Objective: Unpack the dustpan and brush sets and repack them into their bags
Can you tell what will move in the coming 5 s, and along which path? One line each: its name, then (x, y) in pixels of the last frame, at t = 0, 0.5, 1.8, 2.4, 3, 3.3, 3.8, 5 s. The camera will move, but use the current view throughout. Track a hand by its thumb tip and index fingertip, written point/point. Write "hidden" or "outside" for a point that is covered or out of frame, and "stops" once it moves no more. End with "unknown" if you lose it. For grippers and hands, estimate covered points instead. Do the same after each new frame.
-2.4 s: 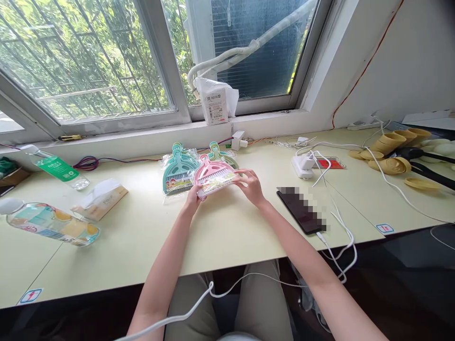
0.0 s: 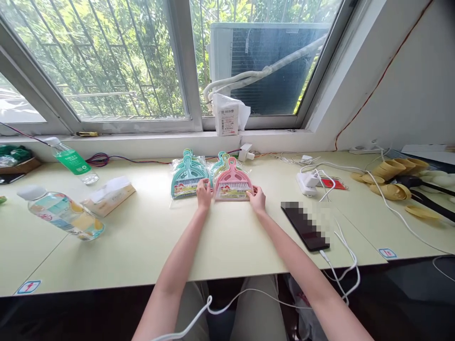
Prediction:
pink dustpan: (232, 183) (228, 178) (227, 164) (229, 173) (229, 173) (229, 173) (230, 175) (226, 183)
pink hand brush with white bristles: (232, 181) (227, 176) (227, 162) (229, 171) (229, 171) (229, 171) (229, 174) (225, 181)
colorful label card of the pink set: (232, 193) (233, 188) (229, 174) (232, 181) (232, 181) (232, 181) (233, 182) (233, 189)
clear plastic bag of the pink set: (232, 186) (228, 180) (227, 166) (230, 175) (230, 175) (230, 175) (230, 177) (225, 181)
left hand: (210, 183)/(211, 181) (230, 197)/(231, 199) (223, 184)/(229, 179) (220, 198)/(227, 198) (212, 192)/(218, 195) (211, 191)/(218, 194) (211, 184)/(207, 177) (206, 180)/(212, 181)
right hand: (248, 192)/(251, 187) (244, 186)/(249, 178) (240, 173)/(243, 171) (253, 185)/(255, 180) (249, 192)/(250, 183) (241, 182)/(247, 178) (248, 175)/(245, 179) (238, 186)/(242, 183)

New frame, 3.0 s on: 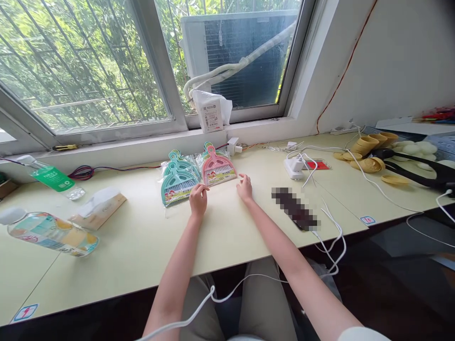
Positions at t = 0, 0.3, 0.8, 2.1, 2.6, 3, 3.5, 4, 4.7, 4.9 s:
pink dustpan: (218, 169) (217, 169) (217, 171) (215, 179) (219, 175) (219, 175) (219, 181) (224, 189) (230, 198) (230, 198)
pink hand brush with white bristles: (217, 167) (217, 167) (216, 170) (213, 177) (218, 174) (218, 173) (217, 180) (224, 186) (230, 192) (230, 190)
colorful label card of the pink set: (221, 176) (221, 177) (222, 177) (222, 184) (227, 181) (227, 181) (234, 180) (269, 179) stops
clear plastic bag of the pink set: (218, 170) (218, 171) (218, 173) (213, 177) (178, 186) (166, 191) stops
left hand: (203, 190)/(209, 192) (202, 190)/(209, 191) (201, 183)/(196, 176) (195, 179)/(202, 179) (159, 189)/(166, 185) unknown
right hand: (239, 185)/(239, 176) (231, 176)/(237, 171) (236, 169)/(234, 173) (227, 180)/(231, 177) (232, 177)/(234, 173) (233, 178)/(235, 172) (230, 181)/(234, 181) (237, 174)/(234, 178) (233, 178)/(233, 187) (234, 178)/(234, 187)

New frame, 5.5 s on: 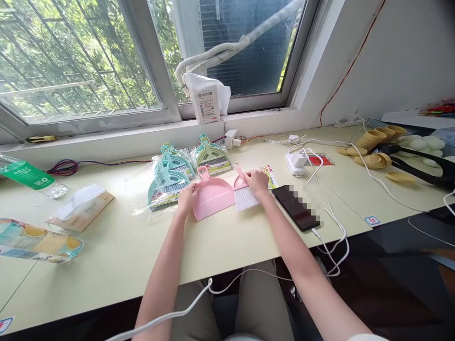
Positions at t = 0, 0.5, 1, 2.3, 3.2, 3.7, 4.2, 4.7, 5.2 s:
pink dustpan: (213, 196) (211, 197) (212, 199) (233, 202) (231, 202) (222, 190) (216, 184) (213, 179) (216, 182)
pink hand brush with white bristles: (243, 189) (243, 186) (243, 190) (230, 203) (228, 203) (221, 188) (214, 182) (211, 177) (214, 180)
colorful label card of the pink set: (269, 176) (269, 176) (269, 176) (269, 176) (269, 176) (269, 176) (257, 175) (248, 174) (247, 172)
left hand: (196, 188)/(200, 187) (194, 183)/(193, 182) (197, 187)/(197, 191) (214, 195)/(218, 193) (214, 191)/(217, 188) (220, 187)/(220, 178) (210, 184)/(208, 178) stops
right hand: (247, 172)/(247, 179) (245, 177)/(249, 177) (243, 180)/(249, 180) (221, 194)/(225, 194) (221, 193)/(224, 193) (231, 174)/(229, 176) (249, 178)/(243, 172) (251, 178)/(247, 170) (249, 165)/(246, 165)

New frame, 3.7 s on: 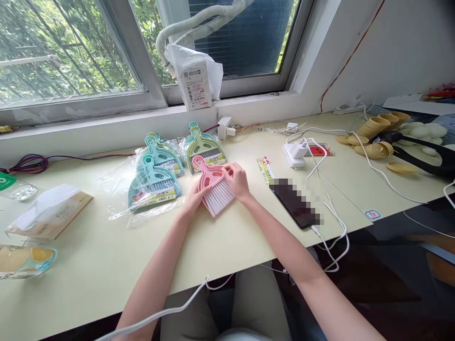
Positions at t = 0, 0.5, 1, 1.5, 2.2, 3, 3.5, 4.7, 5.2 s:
pink dustpan: (215, 188) (209, 181) (205, 175) (208, 179) (209, 181) (202, 172) (209, 172) (200, 186) (205, 172)
pink hand brush with white bristles: (214, 186) (206, 179) (202, 173) (205, 177) (207, 177) (199, 169) (206, 169) (196, 185) (203, 170)
colorful label card of the pink set: (265, 169) (254, 169) (244, 167) (243, 167) (209, 195) (211, 182) (217, 178) (208, 187) (214, 178)
clear plastic bag of the pink set: (126, 193) (126, 193) (126, 193) (126, 193) (126, 193) (126, 193) (132, 195) (183, 186) (202, 171)
left hand: (213, 185)/(212, 174) (201, 182)/(199, 174) (201, 183)/(196, 173) (199, 181)/(199, 174) (207, 190)/(200, 168) (198, 183)/(190, 164) (149, 186)/(134, 179) (179, 183)/(179, 167) (169, 176)/(136, 177)
right hand: (225, 170)/(223, 171) (244, 172)/(238, 166) (247, 173)/(243, 164) (245, 158)/(242, 159) (211, 186)/(210, 184) (210, 181)/(212, 178) (216, 178)/(217, 175) (209, 189)/(208, 184) (213, 179)/(215, 175)

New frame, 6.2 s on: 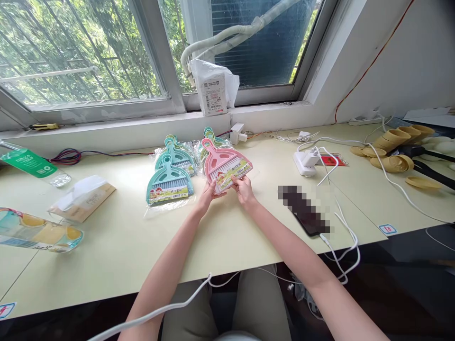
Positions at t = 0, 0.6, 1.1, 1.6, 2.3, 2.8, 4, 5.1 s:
pink dustpan: (225, 166) (223, 170) (207, 170) (215, 168) (221, 169) (217, 163) hidden (269, 156)
pink hand brush with white bristles: (224, 164) (222, 168) (205, 167) (213, 166) (220, 166) (217, 160) hidden (269, 154)
colorful label card of the pink set: (232, 174) (229, 177) (211, 176) (218, 175) (223, 179) (220, 174) hidden (271, 162)
clear plastic bag of the pink set: (225, 168) (223, 172) (208, 171) (215, 170) (221, 170) (218, 165) hidden (270, 158)
light green dustpan: (215, 145) (215, 145) (215, 145) (215, 145) (215, 145) (215, 145) (215, 145) (211, 175)
light green hand brush with gray bristles: (214, 144) (214, 144) (214, 144) (214, 144) (214, 144) (214, 144) (214, 144) (210, 172)
colorful label card of the green set: (219, 163) (219, 163) (219, 163) (219, 163) (219, 163) (219, 163) (219, 163) (216, 185)
clear plastic bag of the green set: (215, 146) (215, 146) (215, 146) (215, 146) (215, 146) (215, 146) (215, 146) (212, 177)
left hand: (217, 179)/(217, 172) (216, 180)/(215, 174) (192, 176)/(195, 174) (202, 176)/(206, 181) (205, 174)/(214, 176) (204, 176)/(202, 178) (203, 180)/(210, 182) (201, 176)/(202, 173)
right hand: (231, 176)/(234, 172) (229, 178)/(231, 174) (237, 174)/(229, 168) (233, 170)/(232, 171) (236, 171)/(235, 165) (235, 169)/(237, 162) unknown

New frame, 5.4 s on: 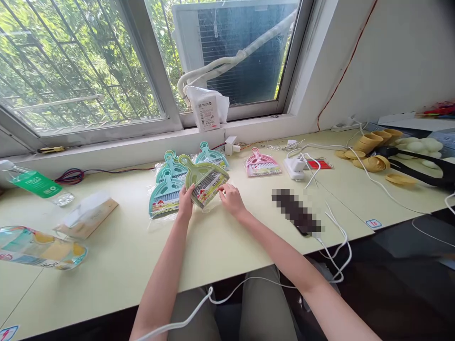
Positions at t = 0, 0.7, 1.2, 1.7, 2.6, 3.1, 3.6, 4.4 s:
light green dustpan: (205, 181) (208, 182) (210, 186) (208, 187) (213, 184) (217, 183) (211, 186) (215, 192)
light green hand brush with gray bristles: (203, 179) (206, 180) (207, 185) (205, 186) (211, 183) (215, 182) (211, 185) (251, 192)
colorful label card of the green set: (211, 189) (217, 188) (219, 191) (218, 191) (224, 186) (228, 183) (234, 184) (238, 194)
clear plastic bag of the green set: (206, 183) (210, 183) (211, 187) (202, 187) (135, 188) (139, 208) stops
left hand: (195, 184)/(194, 180) (189, 182)/(195, 181) (186, 183)/(196, 181) (175, 183)/(183, 180) (139, 192)/(135, 187) (205, 184)/(204, 180) (198, 185)/(197, 179) (199, 185)/(202, 181)
right hand: (221, 191)/(218, 192) (225, 184)/(225, 186) (224, 185)/(221, 184) (219, 189)/(219, 186) (225, 183)/(224, 182) (229, 181)/(228, 183) (230, 181)/(228, 173) (247, 171)/(247, 183)

